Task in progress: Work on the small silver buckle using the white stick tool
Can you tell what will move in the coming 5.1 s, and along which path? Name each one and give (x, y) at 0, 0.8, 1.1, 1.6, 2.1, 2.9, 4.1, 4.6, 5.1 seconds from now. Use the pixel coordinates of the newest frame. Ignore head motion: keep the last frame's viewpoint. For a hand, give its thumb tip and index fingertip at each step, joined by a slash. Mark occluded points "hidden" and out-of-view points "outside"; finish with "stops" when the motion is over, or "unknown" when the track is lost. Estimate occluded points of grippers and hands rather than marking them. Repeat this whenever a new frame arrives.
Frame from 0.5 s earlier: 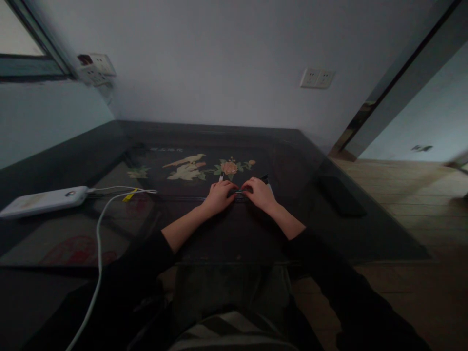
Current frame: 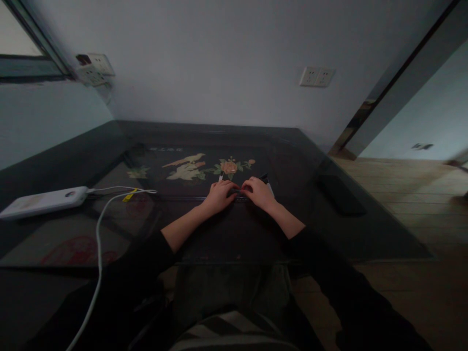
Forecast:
left hand: (235, 195)/(239, 190) (238, 193)/(238, 191) (239, 192)/(239, 190) (243, 192)/(244, 190) (234, 184)/(238, 181) (235, 191)/(237, 192) stops
right hand: (241, 191)/(242, 191) (239, 188)/(244, 192) (245, 179)/(243, 186) (241, 185)/(243, 184) (243, 182)/(246, 184) (240, 190)/(243, 192) (238, 193)/(242, 191) stops

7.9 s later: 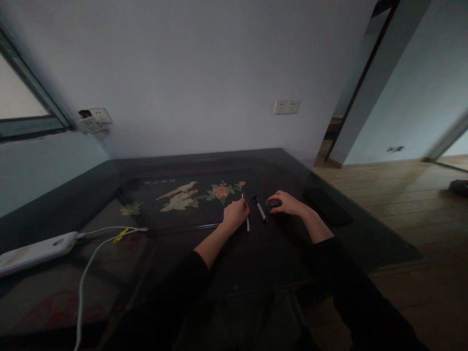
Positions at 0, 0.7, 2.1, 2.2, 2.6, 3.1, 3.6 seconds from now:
left hand: (247, 207)/(246, 208) (245, 206)/(244, 205) (247, 209)/(246, 206) (247, 208)/(246, 205) (216, 205)/(215, 199) (193, 209)/(190, 210) (186, 207)/(181, 213)
right hand: (271, 212)/(266, 202) (271, 212)/(266, 202) (255, 208)/(262, 212) (256, 204)/(265, 210) (270, 203)/(272, 198) (270, 211)/(269, 201) (275, 192)/(278, 201)

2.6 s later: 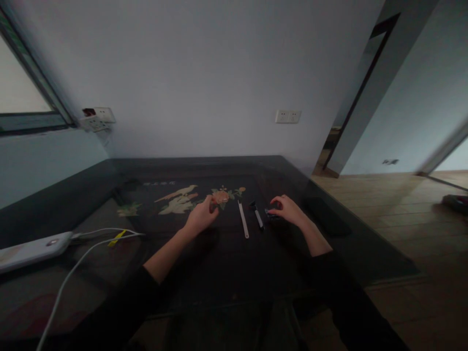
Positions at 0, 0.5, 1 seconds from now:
left hand: (216, 210)/(215, 205) (192, 213)/(189, 214) (185, 211)/(180, 217)
right hand: (270, 211)/(272, 206) (270, 219)/(269, 208) (275, 200)/(278, 209)

